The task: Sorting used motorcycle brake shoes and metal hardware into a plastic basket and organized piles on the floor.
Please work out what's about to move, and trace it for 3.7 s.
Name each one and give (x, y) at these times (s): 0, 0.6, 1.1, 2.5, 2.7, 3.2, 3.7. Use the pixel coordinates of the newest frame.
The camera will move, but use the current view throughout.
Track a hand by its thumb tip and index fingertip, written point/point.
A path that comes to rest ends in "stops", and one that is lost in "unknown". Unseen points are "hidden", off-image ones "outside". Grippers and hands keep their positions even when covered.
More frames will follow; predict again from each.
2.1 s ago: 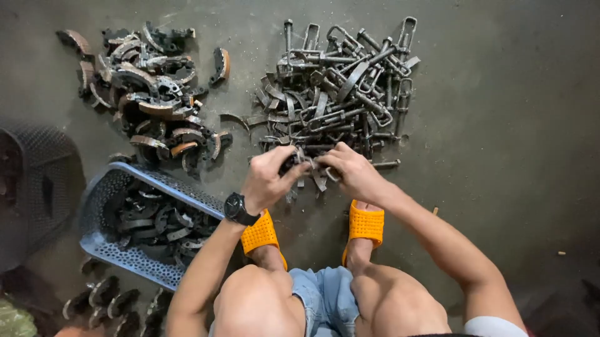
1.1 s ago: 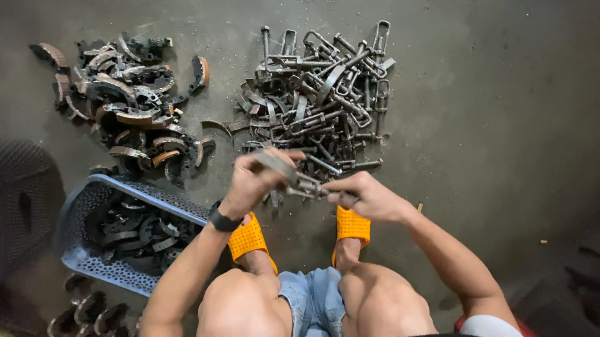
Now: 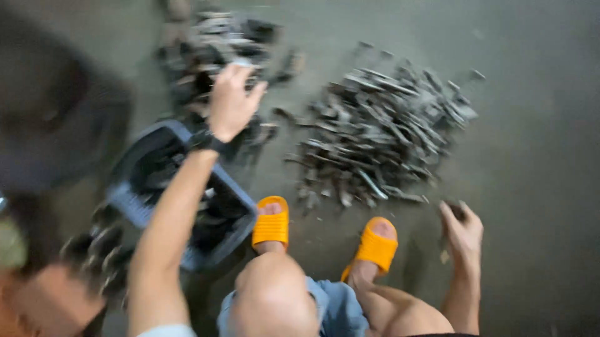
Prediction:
steel bolt with U-shaped bracket: (457, 213) (444, 194) (408, 176) hidden hidden hidden hidden
bunch of steel bolts and brackets: (394, 117) (394, 117) (397, 133) (398, 138) (396, 142) (393, 140) (399, 146)
left hand: (264, 84)/(257, 71) (436, 122)/(429, 76) (432, 131)/(410, 92) (433, 132)/(402, 108) (435, 143)/(400, 112) (432, 137)/(401, 115) (442, 139)/(406, 121)
right hand: (443, 205)/(442, 206) (464, 174)/(448, 172) (434, 160)/(426, 163) (412, 140)/(420, 157) (412, 147)/(420, 156) (416, 145)/(420, 150) (421, 143)/(420, 146)

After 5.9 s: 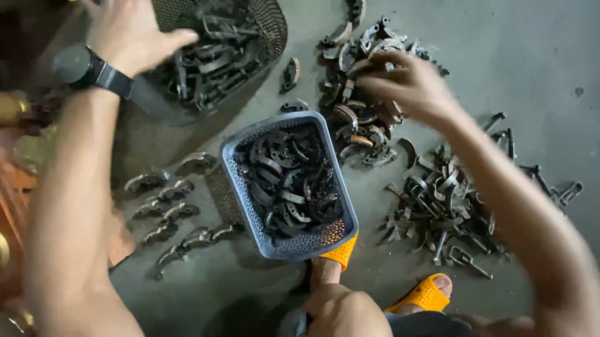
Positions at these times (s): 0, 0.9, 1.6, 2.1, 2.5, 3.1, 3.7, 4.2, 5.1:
bunch of steel bolts and brackets: hidden (518, 203) (498, 201) (484, 206) (484, 208) (484, 217) (483, 212) (489, 219) (465, 117)
right hand: (363, 86)/(371, 63) outside (530, 178)/(545, 185) (518, 182)/(528, 197) (515, 183)/(526, 197) (495, 196)/(509, 205) (488, 200)/(494, 205) (494, 223)/(499, 220) (457, 141)/(464, 110)

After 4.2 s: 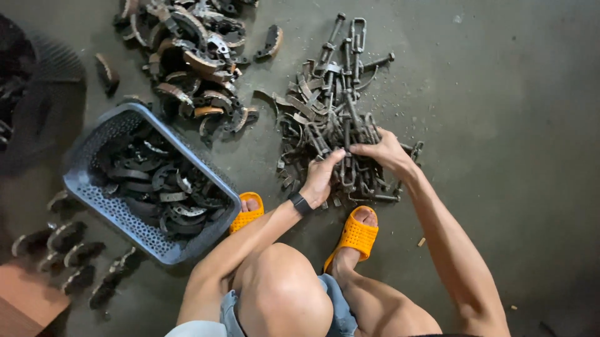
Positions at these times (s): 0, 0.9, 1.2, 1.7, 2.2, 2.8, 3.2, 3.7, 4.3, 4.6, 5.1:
bunch of steel bolts and brackets: (352, 145) outside (66, 42) outside stops
bunch of bolts and curved metal strips: hidden hidden hidden (328, 113) (328, 113) (334, 93) (332, 93) (343, 87) (342, 74) (337, 78) (348, 86)
left hand: (345, 149)/(342, 153) (67, 118)/(49, 105) unknown
right hand: (346, 150)/(357, 143) outside unknown

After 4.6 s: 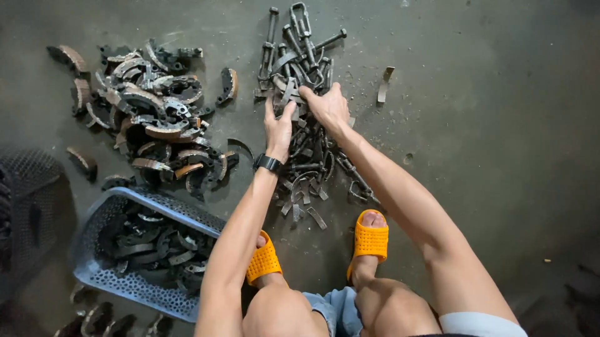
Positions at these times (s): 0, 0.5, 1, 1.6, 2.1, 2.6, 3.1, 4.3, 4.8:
bunch of bolts and curved metal strips: (302, 98) (312, 110) (329, 112) outside outside hidden hidden hidden hidden
bunch of bolts, brackets and strips: hidden hidden hidden hidden (280, 76) (280, 76) (304, 86) (306, 94) (306, 94)
left hand: (294, 103)/(273, 96) (308, 125)/(292, 108) (318, 148)/(303, 130) outside outside (279, 230)/(287, 192) (296, 123)/(297, 99) (294, 184)/(279, 168) (291, 211)/(293, 199)
right hand: (296, 88)/(327, 93) (319, 122)/(322, 118) (342, 130)/(343, 125) outside outside (345, 191)/(334, 176) (317, 133)/(302, 125) (338, 123)/(359, 83) (323, 157)/(334, 150)

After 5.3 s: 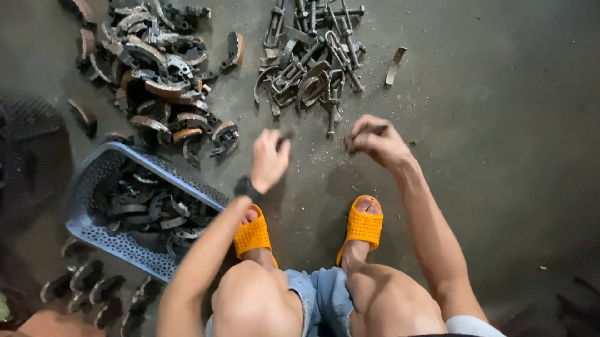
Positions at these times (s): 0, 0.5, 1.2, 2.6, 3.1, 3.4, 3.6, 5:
bunch of bolts, brackets and strips: (311, 58) (313, 43) (323, 49) (289, 29) outside outside outside hidden
small bunch of metal strips and brackets: hidden hidden hidden hidden (181, 109) (181, 109) (181, 109) (302, 47)
left hand: (285, 140)/(284, 141) (263, 25)/(262, 10) (312, 39)/(277, 23) (253, 48)/(254, 29) outside outside (86, 111)/(88, 114) (238, 12)/outside
right hand: (351, 143)/(348, 132) (348, 34)/(352, 22) (336, 57)/(351, 63) (284, 49)/(283, 57) unknown

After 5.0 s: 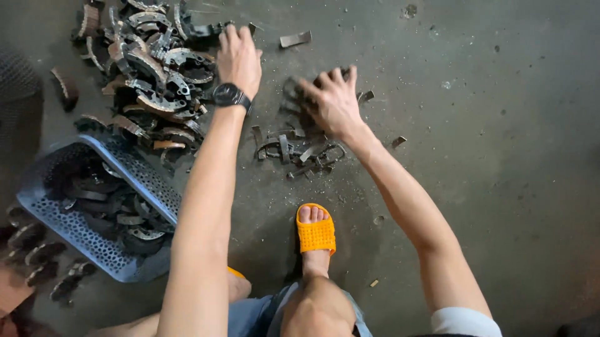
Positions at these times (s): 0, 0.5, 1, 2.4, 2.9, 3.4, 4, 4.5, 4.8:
small bunch of metal strips and brackets: (305, 126) (304, 140) (295, 153) (244, 137) outside outside hidden hidden hidden
flat curved metal strip: (295, 39) (295, 39) (295, 39) (295, 39) (295, 39) (295, 39) (295, 39) (379, 91) (398, 115)
left hand: (259, 51)/(245, 34) (263, 155)/(261, 160) (293, 152)/(286, 149) (238, 135)/(239, 130) outside outside (230, 89)/(233, 91) (286, 148)/(287, 147) (273, 148)/(287, 148)
right hand: (308, 103)/(297, 77) (311, 131)/(327, 104) (301, 154)/(307, 135) (257, 154)/(268, 123) unknown

